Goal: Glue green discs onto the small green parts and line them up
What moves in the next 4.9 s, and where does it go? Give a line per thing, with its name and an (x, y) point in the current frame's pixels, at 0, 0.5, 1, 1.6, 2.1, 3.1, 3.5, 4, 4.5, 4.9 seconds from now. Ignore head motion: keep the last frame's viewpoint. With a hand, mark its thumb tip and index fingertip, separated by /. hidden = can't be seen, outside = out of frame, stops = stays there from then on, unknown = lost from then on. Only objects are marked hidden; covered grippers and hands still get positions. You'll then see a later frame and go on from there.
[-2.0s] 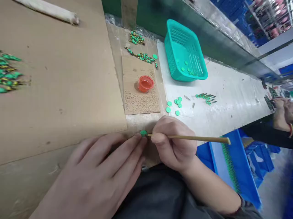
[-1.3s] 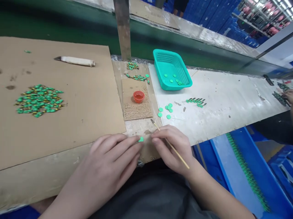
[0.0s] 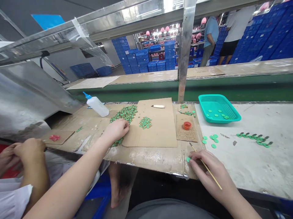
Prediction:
wooden glue applicator stick: (206, 167) (208, 167) (214, 161) (212, 152) (212, 143) (217, 146) (209, 137) (206, 137) (210, 138) (201, 140)
small green and gold figure: hidden (157, 143) (190, 161) (187, 150) (190, 152) (193, 155) stops
left hand: (132, 127)/(129, 123) (155, 143)/(153, 140) (185, 161)/(192, 161) (185, 150)/(184, 150) (187, 152)/(190, 152) (190, 155)/(192, 156) (187, 155)/(190, 153) (186, 155)/(189, 153) (186, 156)/(190, 154) (188, 155)/(190, 155)
right hand: (192, 159)/(191, 163) (186, 161)/(187, 160) (194, 166)/(200, 161) (213, 152)/(204, 140) (202, 154)/(204, 160) (198, 153)/(199, 161) (192, 152)/(199, 161) (192, 153)/(197, 163) (191, 152)/(195, 159) (192, 154)/(191, 160)

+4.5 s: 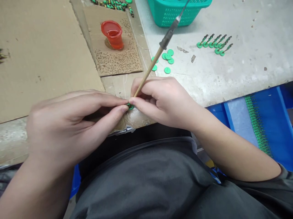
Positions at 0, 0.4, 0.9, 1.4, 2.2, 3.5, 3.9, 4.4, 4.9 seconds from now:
wooden glue applicator stick: (156, 59) (139, 69) (169, 76) (163, 79) (152, 78) (166, 72) (141, 70) (194, 75) (186, 87)
green disc: (131, 107) (131, 107) (131, 107) (131, 108) hidden (133, 108) (133, 109) (132, 107) (111, 122)
small green and gold figure: (129, 105) (129, 106) (128, 106) (129, 106) hidden (131, 106) (129, 106) (128, 106) (95, 109)
left hand: (120, 109)/(126, 104) (122, 107)/(126, 105) (126, 108)/(130, 105) (126, 107)/(130, 106) (125, 107)/(127, 108) (126, 108)/(129, 108) (128, 108)/(127, 111) (127, 108)/(132, 105) (91, 91)/(103, 104)
right hand: (126, 100)/(137, 108) (124, 103)/(129, 113) (138, 103)/(145, 114) (131, 104)/(136, 113) (128, 105)/(131, 113) (131, 103)/(132, 112) (124, 104)/(123, 111) (152, 97)/(151, 104) (154, 100)/(151, 108)

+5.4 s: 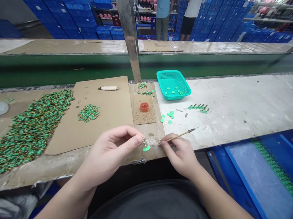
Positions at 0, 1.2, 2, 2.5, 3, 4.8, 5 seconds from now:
wooden glue applicator stick: (179, 136) (177, 127) (170, 130) (178, 126) (218, 148) (235, 105) (230, 121)
green disc: (146, 148) (155, 142) (153, 143) (152, 143) (177, 121) (206, 109) (206, 109)
small green and gold figure: (145, 143) (154, 142) (152, 143) (151, 143) (176, 120) (208, 106) (208, 106)
left hand: (144, 137)/(142, 145) (151, 143)/(154, 143) (152, 143)/(152, 144) (149, 142)/(153, 140) (175, 123)/(173, 124) unknown
right hand: (163, 142)/(160, 147) (158, 139)/(158, 144) (152, 142)/(152, 148) (159, 138)/(161, 144) (200, 147)/(199, 153) (217, 107)/(215, 111) (223, 125)/(210, 124)

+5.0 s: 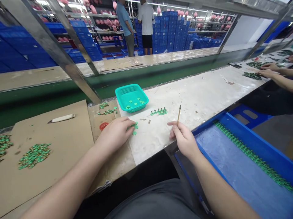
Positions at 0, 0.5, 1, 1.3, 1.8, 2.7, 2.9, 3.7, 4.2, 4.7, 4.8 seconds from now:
wooden glue applicator stick: (178, 119) (164, 158) (136, 130) (117, 119) (105, 116) (106, 141) (108, 153) (109, 155) (108, 152) (97, 111) (99, 113)
green disc: hidden hidden (104, 165) (107, 160) (111, 161) (116, 160) (119, 160) (118, 159) (118, 159) (116, 160) (116, 160)
left hand: (132, 127)/(134, 127) (121, 135)/(121, 140) (100, 171)/(104, 166) (100, 177)/(109, 165) (104, 179)/(111, 166) (107, 187)/(114, 171) (109, 191)/(116, 175) (110, 190)/(115, 175) (112, 190)/(116, 172) (112, 186)/(116, 169) (111, 185)/(115, 168)
right hand: (173, 125)/(167, 126) (161, 173)/(154, 152) (124, 134)/(132, 135) (105, 122)/(111, 124) (96, 124)/(102, 129) (100, 144)/(100, 150) (102, 154)/(101, 160) (102, 156)/(103, 164) (102, 154)/(103, 161) (89, 119)/(98, 124) (91, 120)/(101, 125)

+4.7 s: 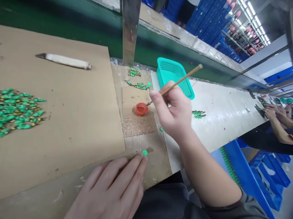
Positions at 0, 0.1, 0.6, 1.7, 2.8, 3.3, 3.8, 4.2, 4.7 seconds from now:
wooden glue applicator stick: (174, 86) (165, 88) (165, 89) (185, 144) (184, 152) (187, 150) (188, 144) (177, 97) (166, 95)
right hand: (152, 92)/(159, 106) (146, 92)/(156, 106) (146, 94)/(157, 109) (162, 139)/(162, 143) (156, 153)/(161, 162) (158, 150)/(162, 159) (170, 142)/(163, 143) (156, 105)/(158, 113) (147, 101)/(151, 110)

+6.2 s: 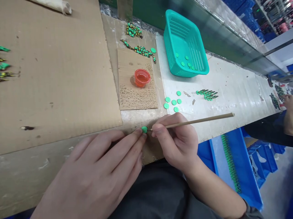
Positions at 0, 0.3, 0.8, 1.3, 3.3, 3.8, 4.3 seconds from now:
wooden glue applicator stick: (190, 122) (194, 123) (200, 123) (209, 136) (217, 211) (203, 191) (216, 147)
green disc: (144, 130) (145, 129) (144, 129) (149, 137) hidden (150, 139) (150, 139)
small green and gold figure: hidden hidden hidden hidden hidden outside (137, 148)
left hand: (137, 160)/(146, 139) (135, 159)/(149, 140) (134, 160)/(148, 140) (139, 154)/(152, 144) unknown
right hand: (153, 128)/(157, 135) (155, 126)/(158, 132) (159, 126)/(162, 132) (178, 127)/(173, 128) unknown

